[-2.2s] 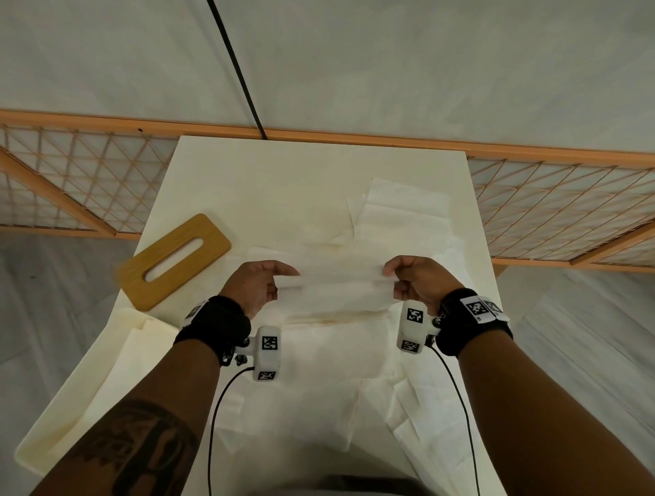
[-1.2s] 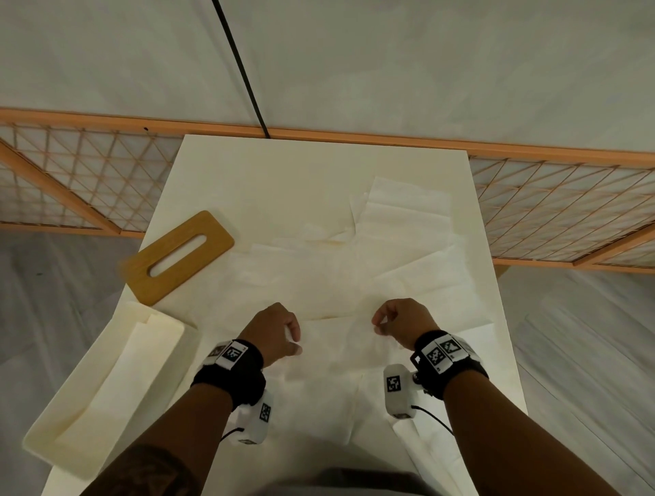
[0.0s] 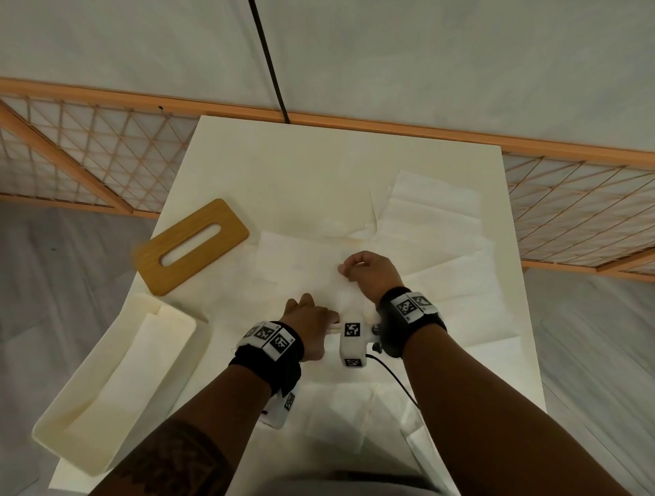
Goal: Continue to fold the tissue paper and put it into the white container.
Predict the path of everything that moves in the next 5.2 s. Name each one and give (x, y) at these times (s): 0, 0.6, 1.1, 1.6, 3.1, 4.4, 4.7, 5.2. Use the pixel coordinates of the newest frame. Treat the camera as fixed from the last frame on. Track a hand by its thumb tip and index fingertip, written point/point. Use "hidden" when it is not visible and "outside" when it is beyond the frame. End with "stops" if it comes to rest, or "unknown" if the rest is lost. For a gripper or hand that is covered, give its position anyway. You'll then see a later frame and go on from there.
white tissue sheet: (309, 268) (338, 250) (383, 269) (384, 305) (357, 354) hidden hidden hidden
stack of folded white tissues: (333, 356) (333, 356) (333, 356) (333, 356) (333, 356) (353, 316) (344, 306) (311, 305)
left hand: (313, 344)/(330, 330) (337, 321)/(331, 297) (345, 258)/(347, 262) (340, 284)/(342, 277) (310, 339)/(302, 327) (350, 311)/(344, 294) (348, 309)/(327, 280) (305, 313)/(293, 268)
right hand: (339, 267)/(345, 268) (376, 258)/(376, 259) (409, 254)/(392, 244) (428, 260)/(408, 264) (405, 337)/(407, 322) (384, 274)/(351, 294) (370, 274)/(352, 290) (351, 303)/(351, 267)

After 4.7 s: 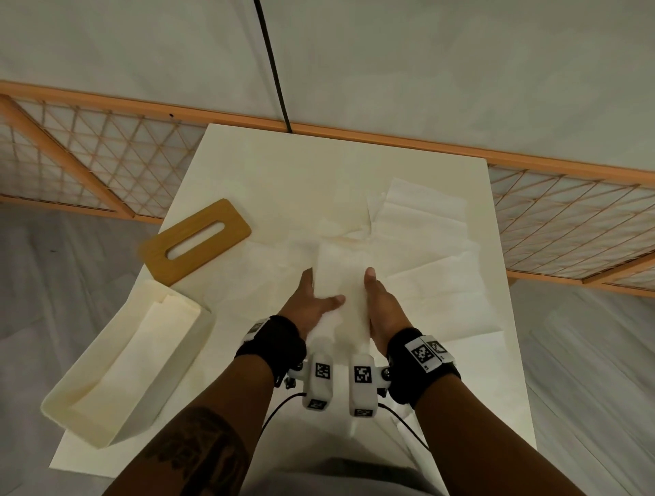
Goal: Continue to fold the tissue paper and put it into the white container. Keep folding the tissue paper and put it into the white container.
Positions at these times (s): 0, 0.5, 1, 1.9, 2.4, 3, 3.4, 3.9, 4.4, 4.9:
stack of folded white tissues: (341, 291) (311, 289) (137, 318) (121, 355) (147, 353) (135, 361) stops
white tissue sheet: hidden hidden hidden hidden hidden (328, 311) (328, 311) (348, 307) (354, 331) (351, 333)
left hand: (344, 299)/(324, 274) (303, 301)/(293, 261) (137, 328)/(136, 285) (126, 374)/(119, 369) (133, 387)/(134, 356) (295, 294)/(287, 277) (296, 292)/(286, 276) (303, 314)/(292, 311) (294, 310)/(303, 308) (292, 304)/(306, 306)
right hand: (365, 265)/(347, 283) (347, 293)/(347, 259) (200, 301)/(179, 284) (147, 337)/(141, 324) (172, 353)/(171, 330) (371, 313)/(369, 298) (357, 317)/(375, 297) (380, 313)/(377, 303) (406, 326)/(384, 317) (395, 323)/(391, 314)

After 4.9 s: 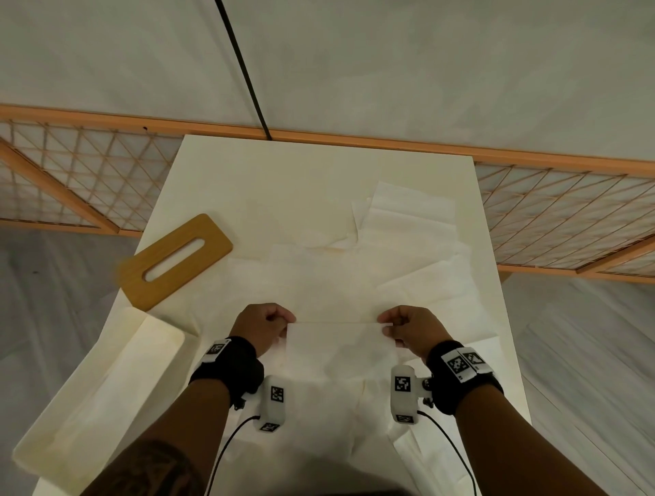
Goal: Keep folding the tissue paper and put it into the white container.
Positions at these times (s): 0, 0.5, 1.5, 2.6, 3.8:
white tissue sheet: (327, 284) (327, 284) (339, 282) (347, 330) hidden
left hand: (278, 322)/(292, 323) (297, 331)/(298, 328) (292, 265)/(296, 282) (284, 293)/(307, 310) (269, 320)/(265, 293)
right hand: (387, 335)/(381, 326) (349, 294)/(363, 282) (368, 279)/(359, 268) (393, 308)/(381, 311) (296, 313)/(303, 298)

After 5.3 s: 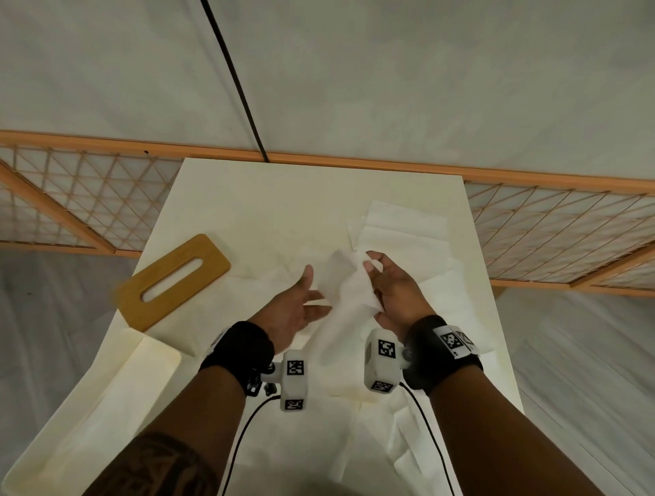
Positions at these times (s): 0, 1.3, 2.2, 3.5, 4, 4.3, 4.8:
white tissue sheet: (343, 305) (335, 346) (337, 366) hidden hidden hidden hidden
stack of folded white tissues: (338, 376) (338, 376) (338, 376) (335, 340) (339, 318) stops
left hand: (311, 266)/(330, 294) (285, 343)/(304, 336) (295, 352)/(297, 347) (310, 342)/(308, 336) (307, 297)/(307, 289) (291, 329)/(279, 308) (298, 346)/(302, 336)
right hand: (366, 262)/(360, 261) (396, 330)/(374, 326) (382, 372)/(378, 362) (364, 349)/(367, 346) (375, 312)/(373, 305) (371, 322)/(376, 320) (375, 324)/(386, 319)

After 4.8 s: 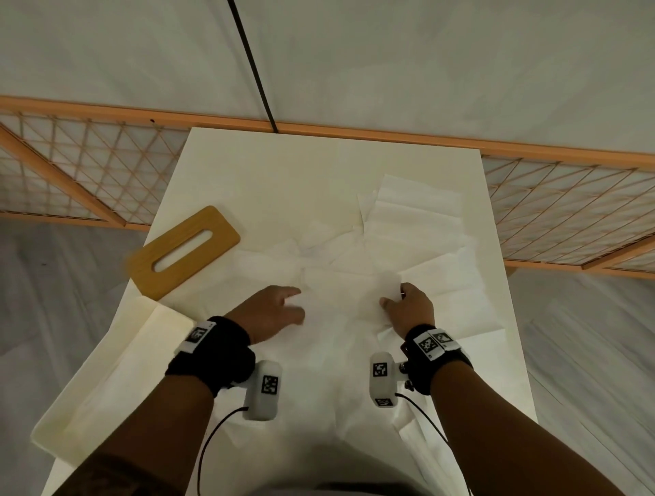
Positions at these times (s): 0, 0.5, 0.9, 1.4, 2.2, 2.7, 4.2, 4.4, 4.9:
white tissue sheet: (307, 337) (331, 285) (349, 282) (343, 286) (352, 329) (352, 295) (359, 294) hidden hidden
white tissue sheet: hidden hidden hidden hidden hidden hidden (288, 293) (304, 279) (349, 256)
left hand: (308, 317)/(312, 308) (333, 268)/(335, 264) (321, 279)/(320, 265) (304, 271)/(310, 261) (310, 313)/(313, 310) (313, 285)/(315, 278) (274, 272)/(276, 273) (292, 251)/(292, 249) (314, 214)/(305, 213)
right hand: (384, 299)/(395, 294) (334, 284)/(334, 275) (381, 255)/(374, 252) (386, 266)/(382, 261) (396, 322)/(391, 316) (396, 286)/(393, 281) (364, 290)/(362, 279) (328, 277)/(346, 259) (353, 255)/(342, 249)

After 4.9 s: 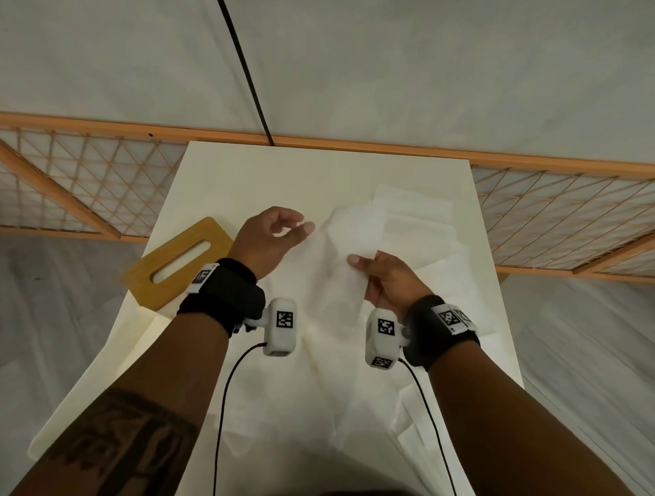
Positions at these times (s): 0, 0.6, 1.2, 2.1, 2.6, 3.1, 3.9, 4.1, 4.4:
stack of folded white tissues: (364, 297) (364, 297) (364, 297) (364, 297) (373, 314) (353, 325) (342, 335) (342, 335) hidden
white tissue sheet: (346, 264) (355, 299) (346, 313) (363, 323) hidden hidden hidden hidden hidden
white tissue sheet: (435, 282) (435, 282) (435, 282) (435, 282) (435, 282) (435, 282) (431, 283) (427, 285) (414, 279)
left hand: (312, 224)/(303, 223) (321, 283)/(326, 273) (292, 306)/(313, 305) (323, 301)/(327, 298) (344, 314)/(355, 291) (312, 319)/(310, 309) (301, 303)/(295, 285) (339, 296)/(335, 285) (373, 287)/(353, 264)
right hand: (350, 262)/(340, 257) (391, 268)/(379, 266) (410, 312)/(393, 304) (409, 322)/(408, 317) (383, 318)/(384, 302) (384, 323)/(386, 316) (397, 289)/(384, 289) (401, 284)/(388, 283) (374, 273)/(367, 273)

